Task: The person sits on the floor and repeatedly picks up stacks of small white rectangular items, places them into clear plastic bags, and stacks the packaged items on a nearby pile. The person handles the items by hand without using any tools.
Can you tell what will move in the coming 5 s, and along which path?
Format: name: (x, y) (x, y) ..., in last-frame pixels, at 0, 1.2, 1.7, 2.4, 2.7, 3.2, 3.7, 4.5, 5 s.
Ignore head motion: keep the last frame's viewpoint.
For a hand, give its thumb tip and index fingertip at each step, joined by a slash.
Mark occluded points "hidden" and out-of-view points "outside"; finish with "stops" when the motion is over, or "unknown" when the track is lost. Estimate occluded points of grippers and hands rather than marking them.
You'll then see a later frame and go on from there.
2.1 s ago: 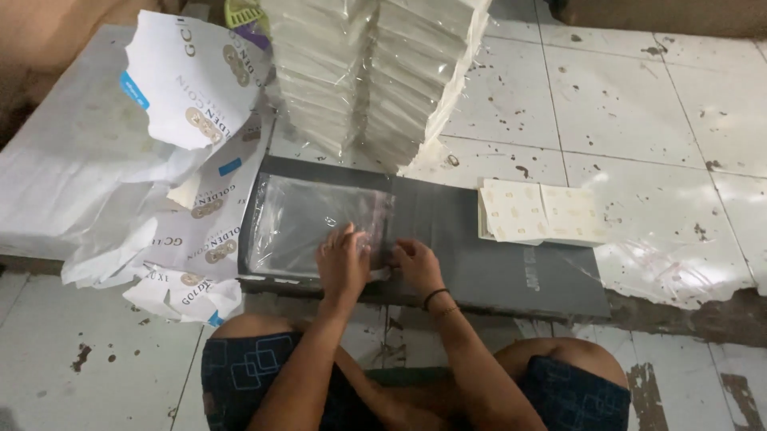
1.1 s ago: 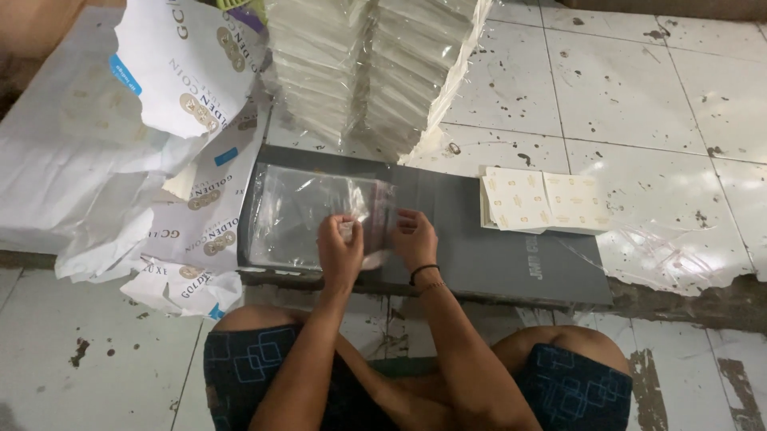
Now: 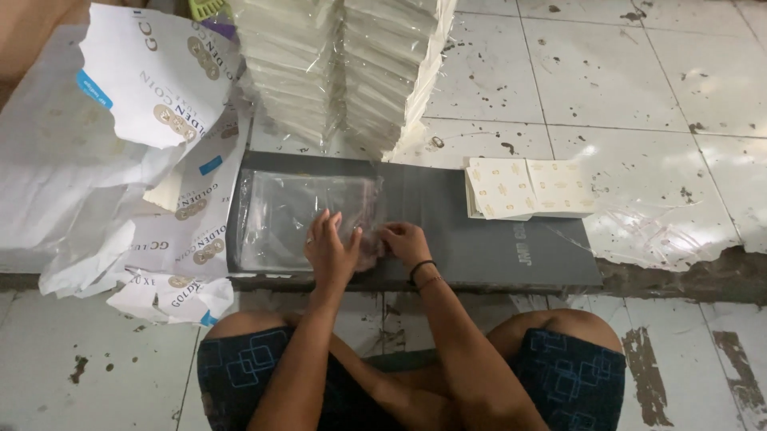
clear plastic bag: (316, 223) (421, 222) (449, 210) stops
stack of white printed paper squares: (499, 188) (499, 188) (504, 190) (500, 189) (506, 189) (498, 190) (503, 187) (513, 231) (522, 237)
left hand: (358, 231)/(338, 215) (415, 259)/(406, 247) (485, 175)/(463, 191) (504, 179)/(461, 186) (520, 159)/(469, 162) (500, 164)/(464, 177) (513, 176)/(479, 170) (523, 232)/(494, 216) (524, 255)/(509, 227)
right hand: (381, 230)/(386, 227) (474, 247)/(460, 229) (508, 219)/(505, 206) (511, 222)/(506, 208) (512, 222)/(506, 206) (513, 220)/(507, 206) (514, 219)/(507, 206) (528, 247)/(538, 212) (536, 250)/(547, 227)

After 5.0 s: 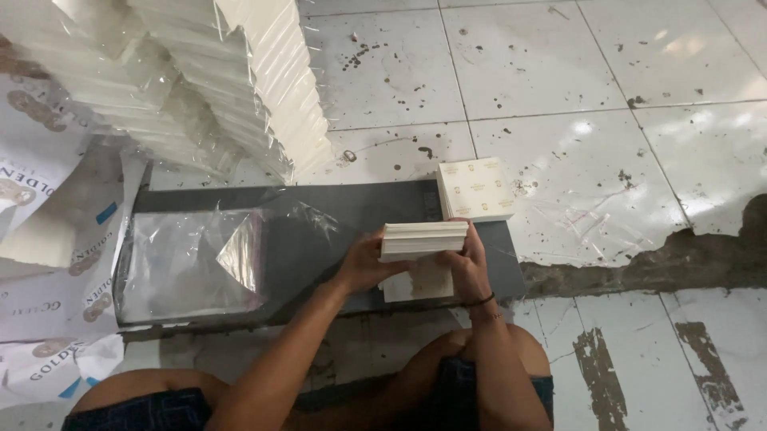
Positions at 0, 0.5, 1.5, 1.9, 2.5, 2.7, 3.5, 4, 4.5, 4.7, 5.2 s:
stack of white printed paper squares: (423, 242) (411, 234) (441, 227) (443, 233) (435, 238) (440, 234) (432, 248) (432, 248) (427, 248) (417, 257) (394, 270)
left hand: (416, 263)/(405, 233) (403, 225)/(395, 222) (441, 253)/(416, 217) (434, 241)/(419, 221) (434, 254)/(416, 223) (436, 255)/(417, 217) (435, 268)/(414, 231) (427, 271)/(410, 232) (427, 267)/(409, 242) (419, 267)/(403, 246) (392, 284)/(381, 263)
right hand: (435, 254)/(444, 229) (448, 248)/(426, 234) (453, 253)/(468, 211) (445, 255)/(454, 220) (456, 265)/(461, 215) (451, 264)/(457, 221) (432, 267)/(444, 233) (436, 266)/(442, 242) (439, 272)/(455, 236) (448, 283)/(450, 255) (428, 284)/(429, 270)

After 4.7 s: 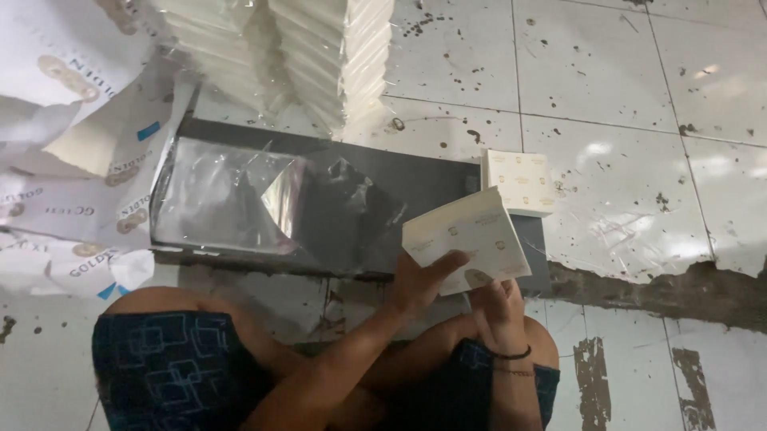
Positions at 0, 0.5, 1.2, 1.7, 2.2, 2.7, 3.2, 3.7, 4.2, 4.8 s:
clear plastic bag: (349, 211) (349, 211) (343, 208) (342, 209) (357, 205) (359, 201) (366, 201) (342, 202) stops
stack of white printed paper squares: (467, 241) (443, 248) (433, 246) (443, 242) (446, 236) (452, 236) (469, 237) (470, 240) (453, 241) (402, 266)
left hand: (473, 251)/(451, 228) (445, 261)/(425, 240) (352, 237)/(346, 239) (365, 257)/(355, 246) (341, 251)/(338, 244) (353, 230)/(344, 230) (385, 245)/(374, 249) (378, 251)/(365, 233) (372, 242)/(362, 242) (364, 224)/(358, 227)
right hand: (489, 273)/(490, 247) (465, 270)/(467, 257) (450, 259)/(450, 248) (461, 258)/(460, 246) (463, 257)/(463, 243) (470, 256)/(468, 243) (486, 258)/(477, 246) (486, 255)/(475, 249) (470, 256)/(465, 249) (419, 270)/(420, 258)

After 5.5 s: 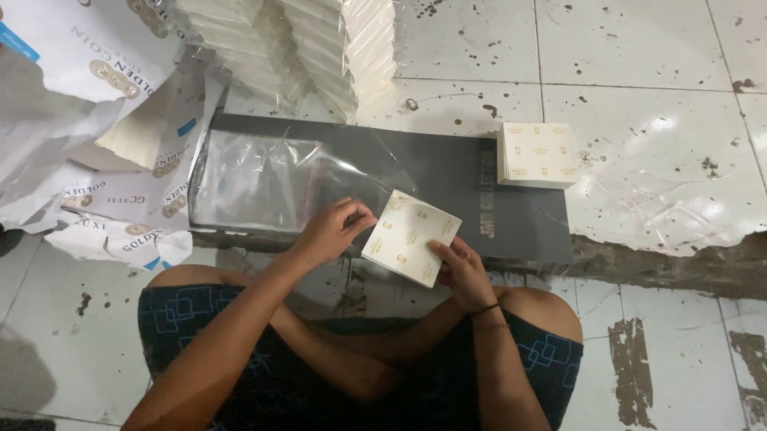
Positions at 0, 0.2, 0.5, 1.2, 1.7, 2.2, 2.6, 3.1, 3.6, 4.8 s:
clear plastic bag: (363, 183) (379, 200) (377, 202) (371, 185) (366, 189) (366, 198) (367, 196) (346, 196) (364, 195) (387, 192)
stack of white printed paper squares: (411, 237) (416, 234) (417, 232) (422, 229) (412, 235) (418, 234) (412, 234) (409, 233) (418, 233) (428, 227)
left hand: (373, 217)/(370, 219) (374, 224)/(372, 227) (371, 221)/(369, 226) (403, 212)/(395, 207) (392, 198)/(387, 197) (405, 212)/(398, 204) (394, 193)/(390, 192) (385, 201)/(380, 187) (409, 222)/(410, 214) (412, 248)/(392, 234)
right hand: (426, 240)/(427, 234) (431, 237)/(432, 233) (433, 237)/(432, 232) (430, 236)/(438, 227) (423, 241)/(432, 231) (425, 240)/(433, 230) (423, 241)/(432, 229) (421, 241)/(431, 230) (425, 241)/(434, 228) (444, 247)/(449, 234)

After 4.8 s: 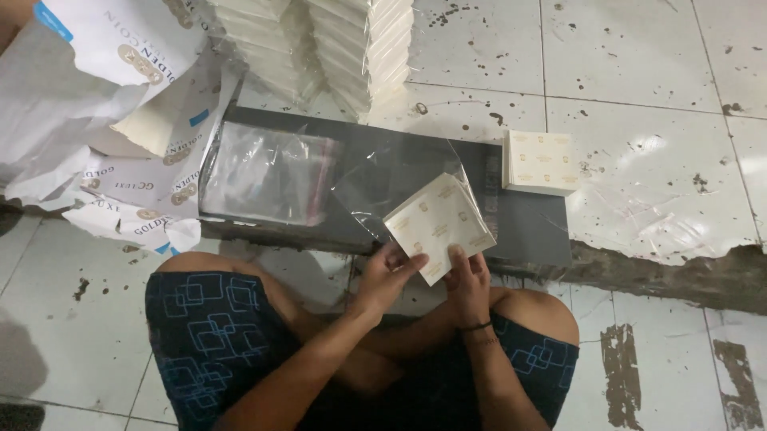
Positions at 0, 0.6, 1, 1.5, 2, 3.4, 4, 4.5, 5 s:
clear plastic bag: (401, 192) (428, 219) (437, 225) (414, 235) (433, 192) (449, 190) (452, 186) (445, 184) (433, 195)
stack of white printed paper squares: (440, 227) (428, 229) (428, 233) (408, 242) (426, 203) (448, 197) (449, 192) (443, 195) (433, 208)
left hand: (427, 245)/(404, 232) (419, 225)/(409, 228) (375, 203)/(357, 181) (406, 226)/(396, 213) (400, 191)/(398, 187) (428, 181)/(419, 175) (421, 176)/(417, 173) (406, 168)/(408, 169) (398, 155)/(394, 160)
right hand: (453, 247)/(458, 235) (447, 244)/(450, 229) (445, 248)/(453, 228) (422, 243)/(425, 230) (421, 215)/(439, 193) (500, 191)/(495, 195) (495, 187)/(496, 189) (496, 176)/(493, 180) (464, 165)/(465, 166)

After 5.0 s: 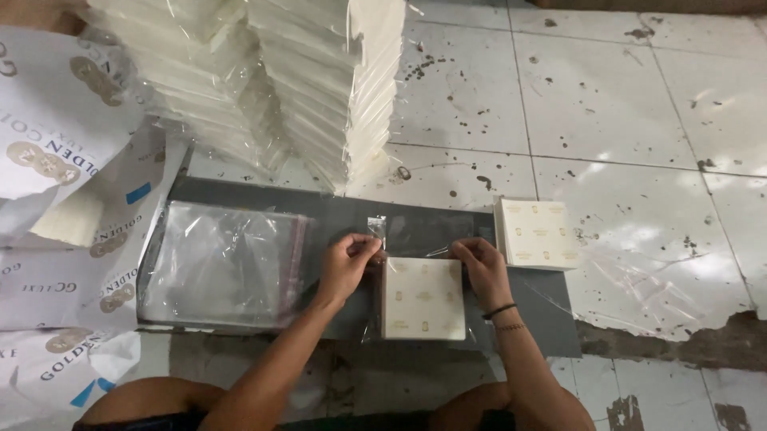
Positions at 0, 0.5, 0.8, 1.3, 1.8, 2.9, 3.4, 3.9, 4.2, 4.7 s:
left hand: (381, 241)/(375, 242) (372, 228)/(370, 229) (370, 228)/(368, 226) (369, 226)/(367, 224) (365, 230)/(369, 230) (373, 245)/(368, 240) (379, 255)/(376, 251) (369, 247)/(375, 255) (375, 265)/(370, 260) (372, 277)/(352, 271)
right hand: (455, 246)/(455, 245) (465, 240)/(467, 237) (390, 221)/(392, 219) (375, 218)/(382, 217) (656, 252)/(651, 251) (463, 247)/(463, 240) (463, 257)/(461, 255) (483, 237)/(464, 254) (470, 262)/(467, 263) (469, 286)/(468, 278)

